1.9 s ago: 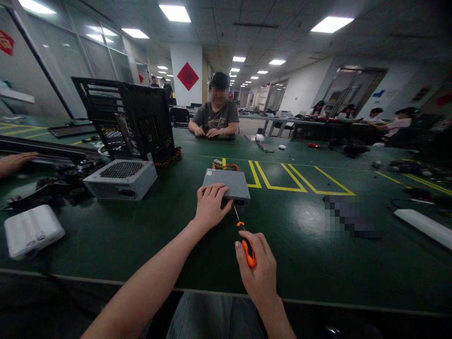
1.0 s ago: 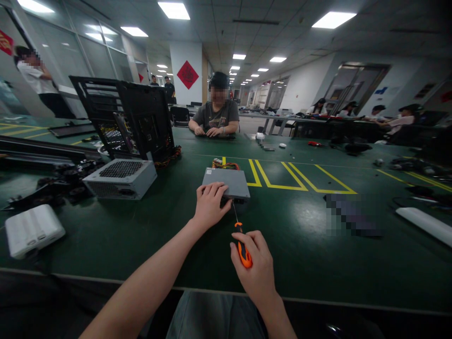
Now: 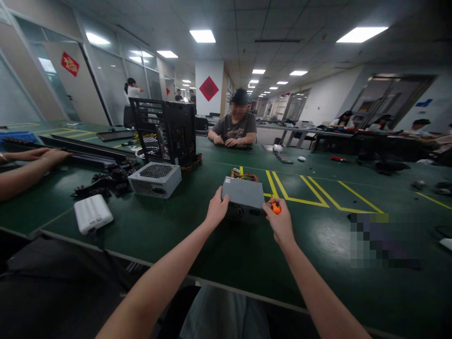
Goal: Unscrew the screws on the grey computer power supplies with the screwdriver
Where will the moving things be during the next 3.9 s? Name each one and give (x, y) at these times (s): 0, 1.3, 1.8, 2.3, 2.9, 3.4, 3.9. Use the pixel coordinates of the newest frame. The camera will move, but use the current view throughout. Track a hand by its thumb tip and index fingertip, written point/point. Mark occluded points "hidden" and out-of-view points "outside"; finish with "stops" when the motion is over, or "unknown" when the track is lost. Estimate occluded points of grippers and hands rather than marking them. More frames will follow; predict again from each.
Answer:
orange and black screwdriver: hidden (188, 173) (202, 173) (218, 180) (235, 162) (285, 171) (307, 196)
grey power supply with plain top: (244, 196) (191, 225) stops
grey power supply with honeycomb fan grille: (155, 179) (167, 174) (182, 175) (196, 174) (220, 164) (264, 172) (278, 194)

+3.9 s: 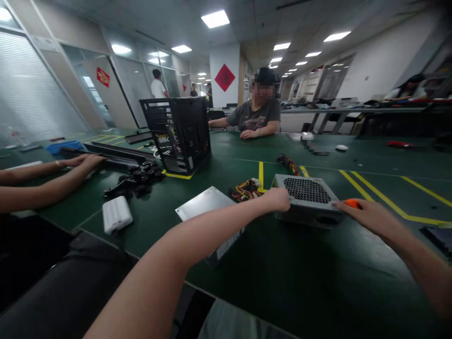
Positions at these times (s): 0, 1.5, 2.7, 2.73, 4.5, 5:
orange and black screwdriver: (352, 203) (219, 216) (346, 207) (343, 207) (328, 264) (321, 270)
grey power supply with plain top: (210, 218) (190, 206) (175, 189) (175, 189) (171, 190) (171, 190)
grey power supply with honeycomb fan grille: (308, 200) (265, 197) (304, 202) (301, 201) (272, 197) (272, 197)
left hand: (293, 206)/(291, 202) (160, 193)/(164, 193) (276, 231)/(280, 231) (280, 232)/(284, 232) (170, 200)/(166, 202) (166, 202)/(161, 196)
right hand: (337, 203)/(344, 212) (204, 209)/(210, 217) (320, 196)/(320, 200) (318, 196)/(317, 200) (339, 274)/(335, 269) (326, 270)/(320, 268)

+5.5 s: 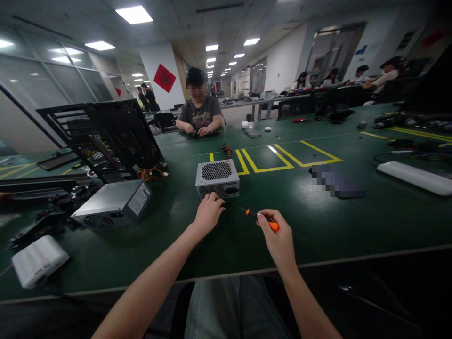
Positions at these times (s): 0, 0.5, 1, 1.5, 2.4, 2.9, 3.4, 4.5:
orange and black screwdriver: (254, 216) (254, 216) (255, 222) (255, 220) (240, 226) (235, 222) (246, 219) (247, 215)
left hand: (223, 207)/(226, 204) (225, 200)/(226, 201) (226, 199)/(227, 196) (225, 200)/(226, 199) (225, 199)/(226, 199) (225, 196)/(227, 195) (225, 197)/(228, 189) (228, 191)/(232, 178)
right hand: (261, 215)/(259, 216) (261, 216)/(259, 218) (266, 221)/(264, 222) (268, 222)/(265, 222) (237, 234)/(242, 228) (233, 225)/(236, 223) (245, 217)/(247, 217) (248, 213)/(249, 213)

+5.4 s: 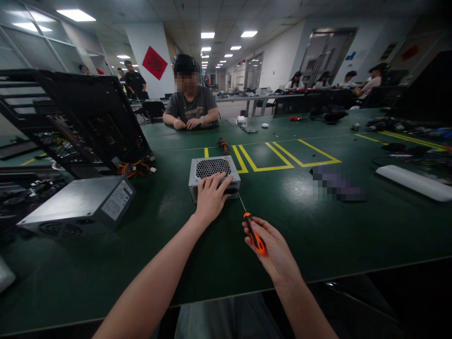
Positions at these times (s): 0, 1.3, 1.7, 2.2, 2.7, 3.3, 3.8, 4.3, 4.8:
right hand: (250, 221)/(250, 220) (253, 223)/(255, 213) (249, 230)/(249, 216) (250, 230)/(250, 218) (256, 227)/(252, 216) (250, 229)/(250, 220) (256, 227)/(251, 217) stops

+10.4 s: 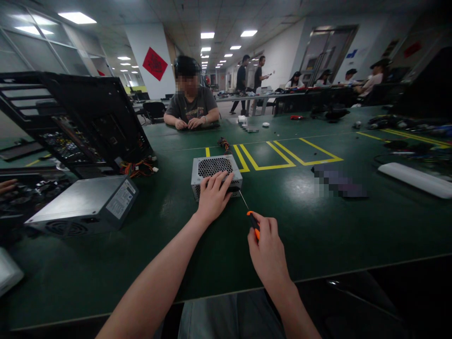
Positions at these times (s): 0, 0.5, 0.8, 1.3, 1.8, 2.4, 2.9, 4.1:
left hand: (229, 192)/(234, 174) (229, 192)/(233, 175) (224, 194)/(227, 177) stops

